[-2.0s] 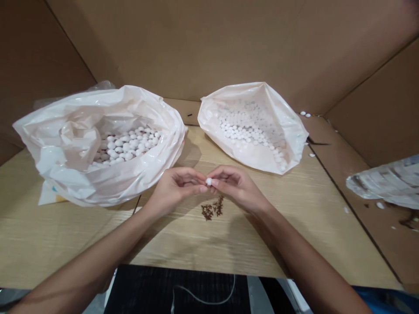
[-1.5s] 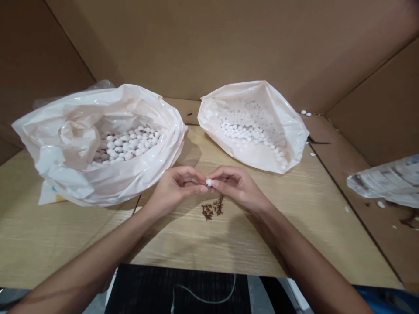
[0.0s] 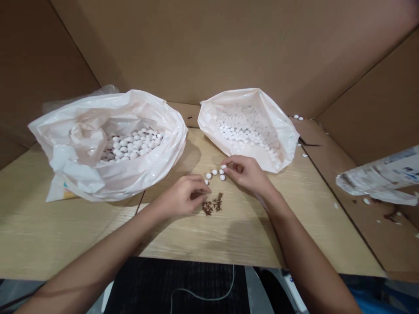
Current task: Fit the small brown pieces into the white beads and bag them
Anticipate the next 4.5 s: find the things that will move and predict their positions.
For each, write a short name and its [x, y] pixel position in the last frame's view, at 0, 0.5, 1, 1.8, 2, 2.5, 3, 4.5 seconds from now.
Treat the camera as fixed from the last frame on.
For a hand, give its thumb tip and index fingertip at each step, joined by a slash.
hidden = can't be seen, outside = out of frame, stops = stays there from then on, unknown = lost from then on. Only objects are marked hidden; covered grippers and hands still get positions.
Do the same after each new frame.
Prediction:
small brown star-shaped piece: hidden hidden hidden [213, 194] [212, 191] [214, 191] [213, 189] [207, 179]
left hand: [206, 195]/[213, 196] [208, 197]/[214, 199] [211, 201]/[220, 204] [213, 193]/[213, 198] [214, 194]/[213, 195] [215, 193]/[214, 193] [213, 193]/[214, 189] [210, 184]/[209, 179]
right hand: [224, 169]/[221, 168] [229, 163]/[222, 160] [243, 155]/[237, 152] [237, 156]/[232, 153] [237, 154]/[230, 155] [235, 155]/[229, 156] [236, 155]/[229, 154] [212, 177]/[210, 179]

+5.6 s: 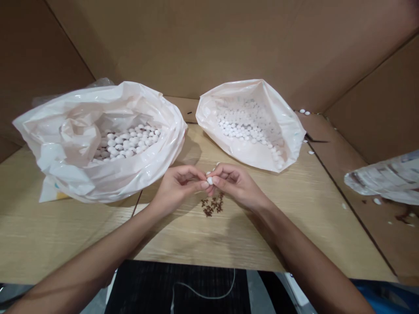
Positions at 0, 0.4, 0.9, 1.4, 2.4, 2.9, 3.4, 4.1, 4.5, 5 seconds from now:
white bead: [210, 181] [209, 178] [219, 164] [224, 163] [223, 167] stops
left hand: [211, 185]/[207, 183] [211, 182]/[206, 183] [208, 180]/[205, 174] [199, 181]/[203, 175] [194, 180]/[202, 182] [193, 181]/[201, 186] stops
right hand: [211, 181]/[211, 184] [209, 178]/[211, 182] [218, 167]/[218, 164] [225, 166]/[220, 164] [228, 125]/[226, 119] [239, 139]/[230, 132] [235, 140]/[230, 133] [238, 142]/[229, 135] [234, 142]/[228, 137] [228, 139]/[232, 138]

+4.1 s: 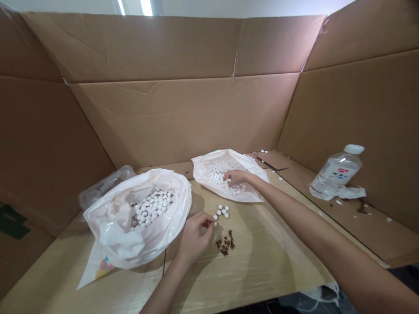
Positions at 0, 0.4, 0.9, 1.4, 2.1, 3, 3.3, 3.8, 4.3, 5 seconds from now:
pair of white beads: hidden hidden hidden hidden hidden hidden [226, 190] [227, 201] [226, 206] [225, 214]
small brown star-shaped piece: hidden hidden hidden hidden hidden hidden hidden [223, 240] [223, 237] [219, 227]
right hand: [232, 185]/[224, 182] [229, 186]/[224, 183] [224, 185]/[227, 183] [226, 184]/[225, 182] [231, 182]/[224, 181] [225, 175]/[226, 180] [225, 191]/[224, 191] [227, 200]/[223, 202] [225, 205]/[222, 206] [224, 213]/[220, 214]

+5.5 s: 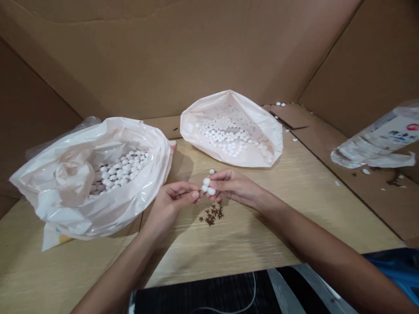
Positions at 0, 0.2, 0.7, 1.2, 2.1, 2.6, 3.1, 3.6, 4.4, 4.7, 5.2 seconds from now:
pair of white beads: [209, 187] [209, 187] [207, 189] [206, 190] [205, 191] [203, 193] [212, 177] [214, 174] [208, 188] [207, 192] [206, 194]
small brown star-shaped piece: hidden hidden hidden hidden hidden hidden hidden [206, 217] [202, 190] hidden hidden
left hand: [200, 194]/[200, 192] [201, 195]/[201, 194] [204, 194]/[203, 193] [205, 194]/[200, 193] [206, 195]/[201, 194] [206, 196]/[200, 193] [202, 211]/[204, 214] [206, 218]/[210, 226] [201, 192]/[202, 189] [201, 192]/[201, 194] [202, 195]/[202, 192]
right hand: [209, 186]/[203, 187] [208, 187]/[202, 187] [207, 189]/[198, 187] [204, 192]/[198, 188] [204, 193]/[196, 188] [202, 195]/[195, 189] [209, 179]/[206, 175] [211, 175]/[207, 171] [207, 190]/[202, 186] [205, 195]/[201, 192] [205, 196]/[199, 193]

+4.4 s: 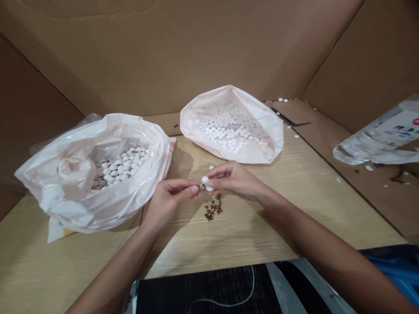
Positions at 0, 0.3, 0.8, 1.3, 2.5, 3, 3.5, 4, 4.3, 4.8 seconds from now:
pair of white beads: [207, 184] [206, 187] [205, 189] [206, 191] [206, 192] [214, 174] [210, 175] [204, 179] stops
small brown star-shaped piece: hidden hidden hidden hidden hidden [209, 173] [205, 174] [200, 178] [199, 180] [199, 175]
small brown star-shaped piece: hidden hidden hidden hidden hidden [211, 203] [205, 193] [203, 189] stops
left hand: [200, 188]/[201, 185] [200, 187]/[199, 190] [200, 191]/[201, 188] [202, 193]/[205, 182] [206, 192]/[204, 185] [207, 206]/[210, 208] [206, 197]/[209, 197] [205, 191]/[205, 191] [203, 191]/[204, 191] [200, 189]/[202, 191]
right hand: [205, 186]/[201, 182] [204, 190]/[200, 187] [203, 192]/[198, 188] [204, 195]/[198, 192] [206, 195]/[199, 192] [213, 176]/[208, 171] [208, 177]/[204, 173] [201, 180]/[196, 175] [201, 180]/[196, 175] [199, 183]/[198, 172]

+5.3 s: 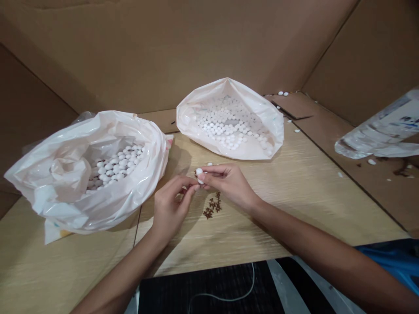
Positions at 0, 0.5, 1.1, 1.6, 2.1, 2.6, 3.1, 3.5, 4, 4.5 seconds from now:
pair of white beads: [200, 177] [199, 177] [198, 179] [199, 165] [124, 165] hidden hidden hidden hidden hidden
small brown star-shaped piece: [195, 174] [194, 175] [193, 177] [194, 163] [117, 163] hidden hidden hidden hidden hidden
left hand: [197, 187]/[199, 188] [197, 187]/[193, 188] [198, 186]/[193, 190] [197, 185]/[193, 180] [191, 189]/[195, 188] [188, 190]/[194, 190] [186, 188]/[192, 185] [180, 185]/[186, 179] [180, 184]/[186, 178] [184, 186]/[190, 182]
right hand: [196, 179]/[195, 170] [196, 178]/[193, 172] [196, 181]/[193, 172] [195, 168]/[192, 161] [118, 171]/[117, 157] [95, 161]/[67, 149] [145, 141]/[135, 132] [199, 192]/[196, 169] [201, 178]/[198, 180] [80, 156]/[55, 155]

